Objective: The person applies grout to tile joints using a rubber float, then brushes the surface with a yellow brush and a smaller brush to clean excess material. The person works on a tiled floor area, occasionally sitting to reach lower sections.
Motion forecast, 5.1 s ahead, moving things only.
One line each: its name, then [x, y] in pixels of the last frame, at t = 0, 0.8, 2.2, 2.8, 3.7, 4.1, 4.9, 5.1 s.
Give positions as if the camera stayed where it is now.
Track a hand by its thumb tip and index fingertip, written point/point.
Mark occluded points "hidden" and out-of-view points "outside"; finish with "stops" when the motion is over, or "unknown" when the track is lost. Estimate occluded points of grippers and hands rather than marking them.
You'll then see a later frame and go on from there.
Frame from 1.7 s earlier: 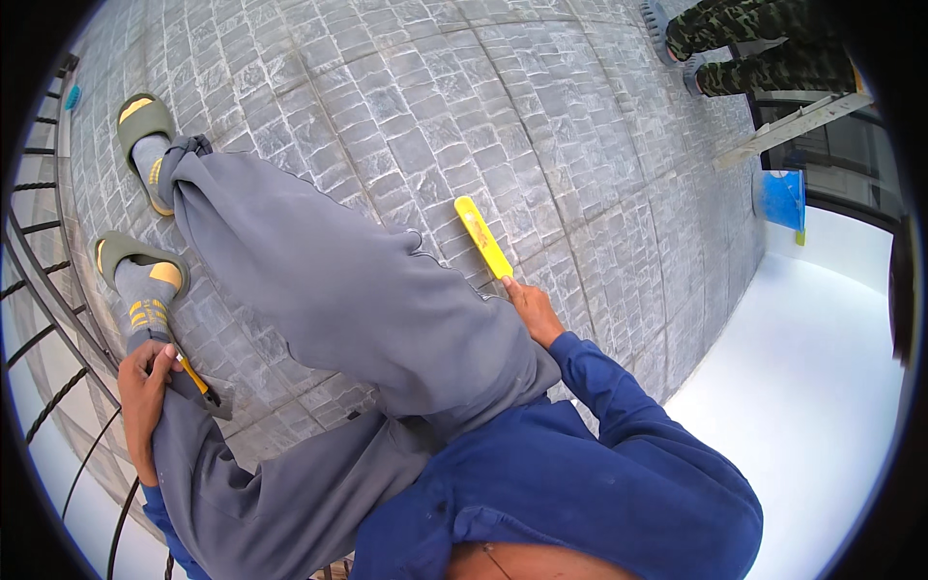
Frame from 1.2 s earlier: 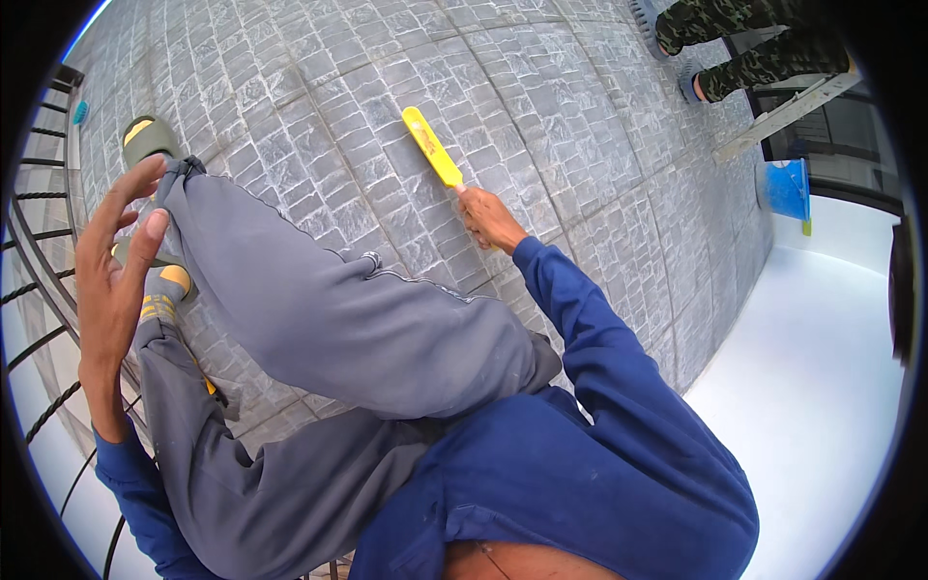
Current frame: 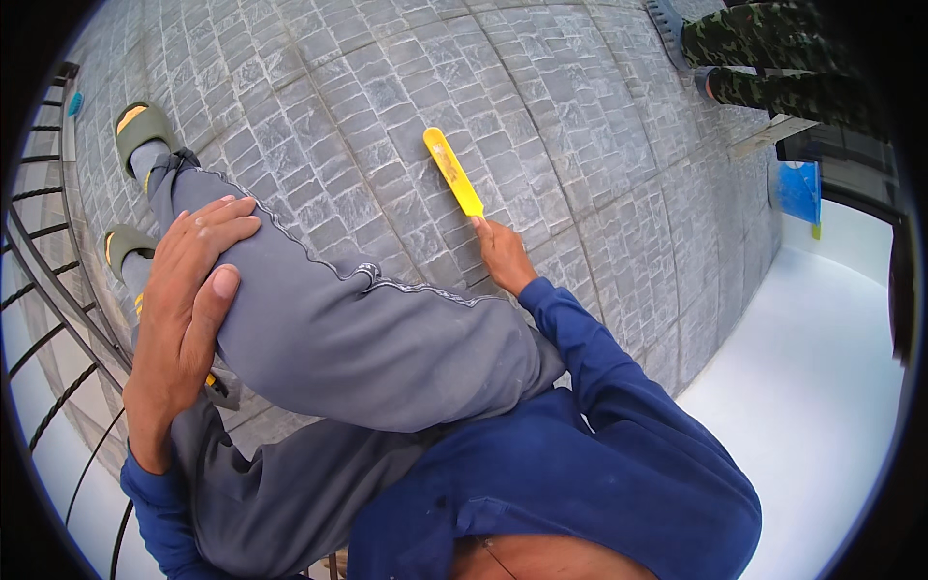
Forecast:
yellow wire brush: [464, 191] [491, 250] [475, 181] [521, 240] [499, 199] [458, 100] [466, 122] [523, 248]
left hand: [229, 270]/[249, 230] [225, 260]/[245, 227] [228, 254]/[234, 205] [226, 257]/[234, 208] [203, 251]/[207, 218] [190, 281]/[186, 234] [93, 311]/[89, 273] [116, 314]/[114, 282]
right hand: [477, 217]/[483, 239] [506, 277]/[510, 297] [486, 206]/[496, 235] [532, 264]/[536, 283] [507, 222]/[510, 245] [466, 127]/[476, 149] [473, 147]/[483, 169] [530, 275]/[533, 293]

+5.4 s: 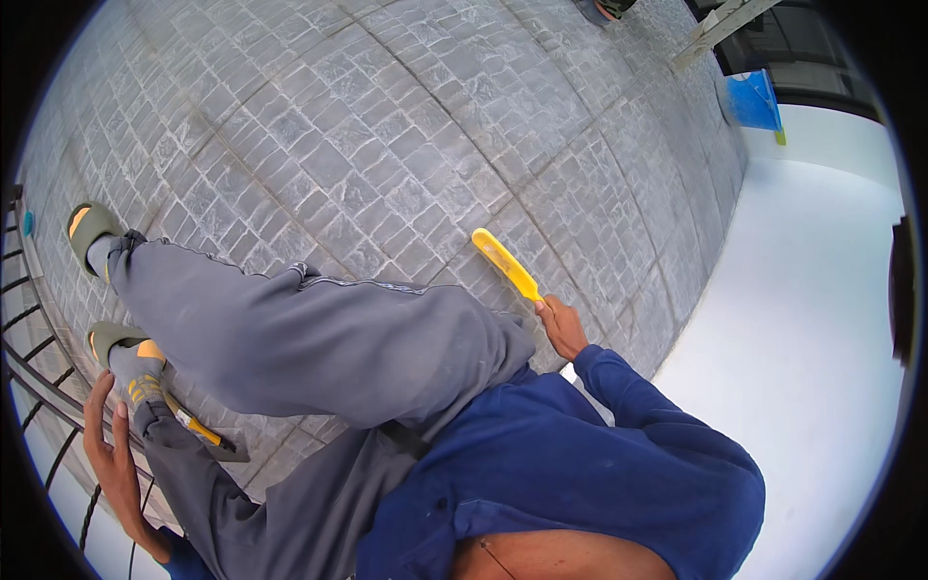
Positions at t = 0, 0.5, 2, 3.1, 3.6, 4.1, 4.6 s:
yellow wire brush: [521, 278] [398, 98] [371, 76] [416, 105] [502, 211] [517, 245] [428, 167]
left hand: [115, 404]/[107, 379] [128, 396]/[117, 366] [146, 403]/[135, 374] [164, 411]/[149, 381] [173, 413]/[161, 387] [170, 414]/[156, 383] [170, 409]/[157, 380]
right hand: [535, 299]/[540, 310] [411, 119]/[427, 138] [376, 89]/[398, 108] [430, 130]/[447, 150] [513, 227]/[523, 246] [524, 264]/[534, 290] [435, 200]/[432, 229]

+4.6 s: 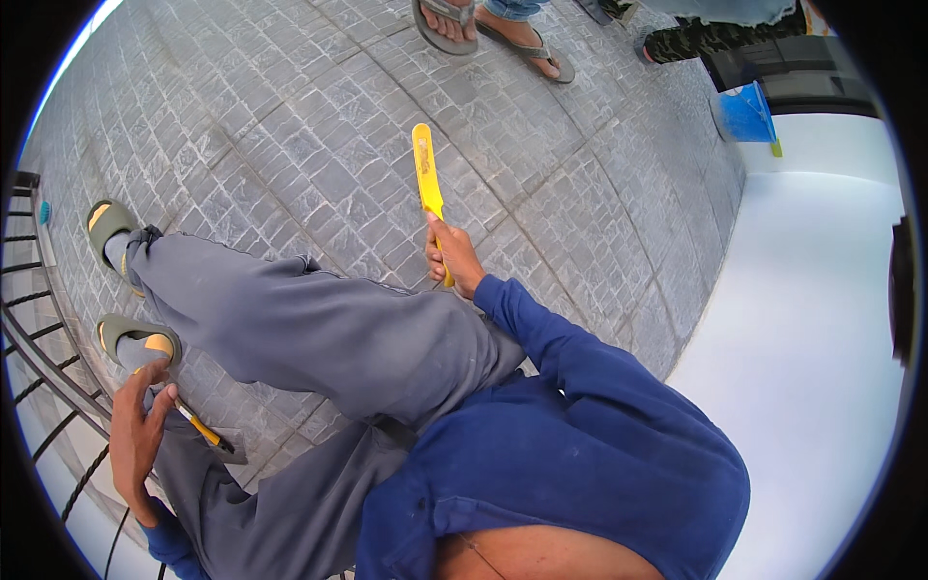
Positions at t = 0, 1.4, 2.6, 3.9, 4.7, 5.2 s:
yellow wire brush: [429, 188] [380, 241] [421, 209] [467, 248] [406, 257] [373, 222]
left hand: [172, 392]/[162, 366] [365, 273]/[359, 240] [231, 303]/[235, 300] [469, 265]/[456, 256] [419, 265]/[398, 271] [383, 236]/[362, 235]
right hand: [434, 216]/[431, 244] [502, 211]/[496, 214] [537, 215]/[554, 206] [496, 258]/[503, 272] stops

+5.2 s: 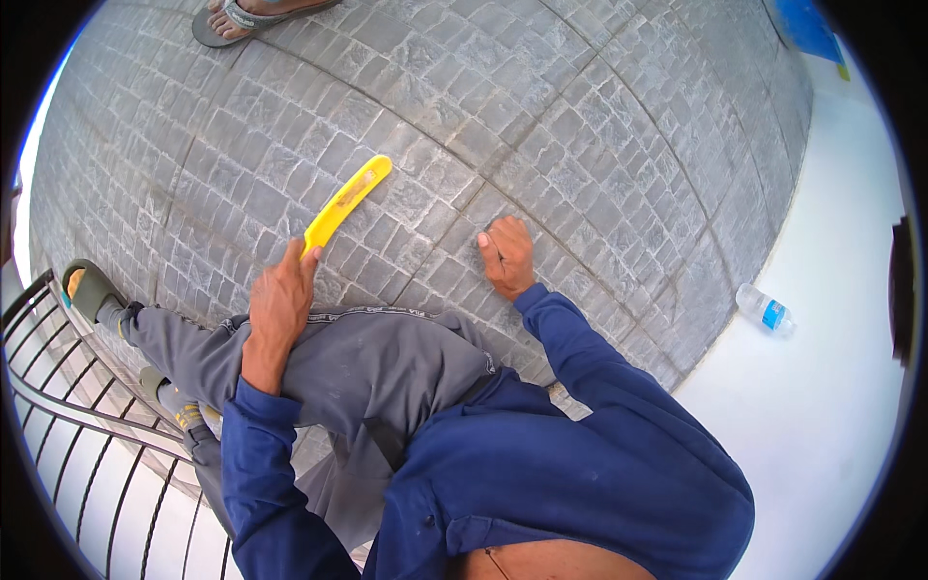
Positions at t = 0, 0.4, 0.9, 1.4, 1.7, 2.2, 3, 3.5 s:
yellow wire brush: [326, 223] [405, 141] [416, 176] [420, 161] [339, 221] [380, 117] [292, 188] [306, 124]
left hand: [327, 252]/[310, 252] [399, 180]/[373, 182] [415, 205]/[390, 214] [415, 190]/[390, 202] [335, 242]/[312, 253] [370, 142]/[341, 153] [294, 201]/[270, 220] [299, 144]/[276, 169]

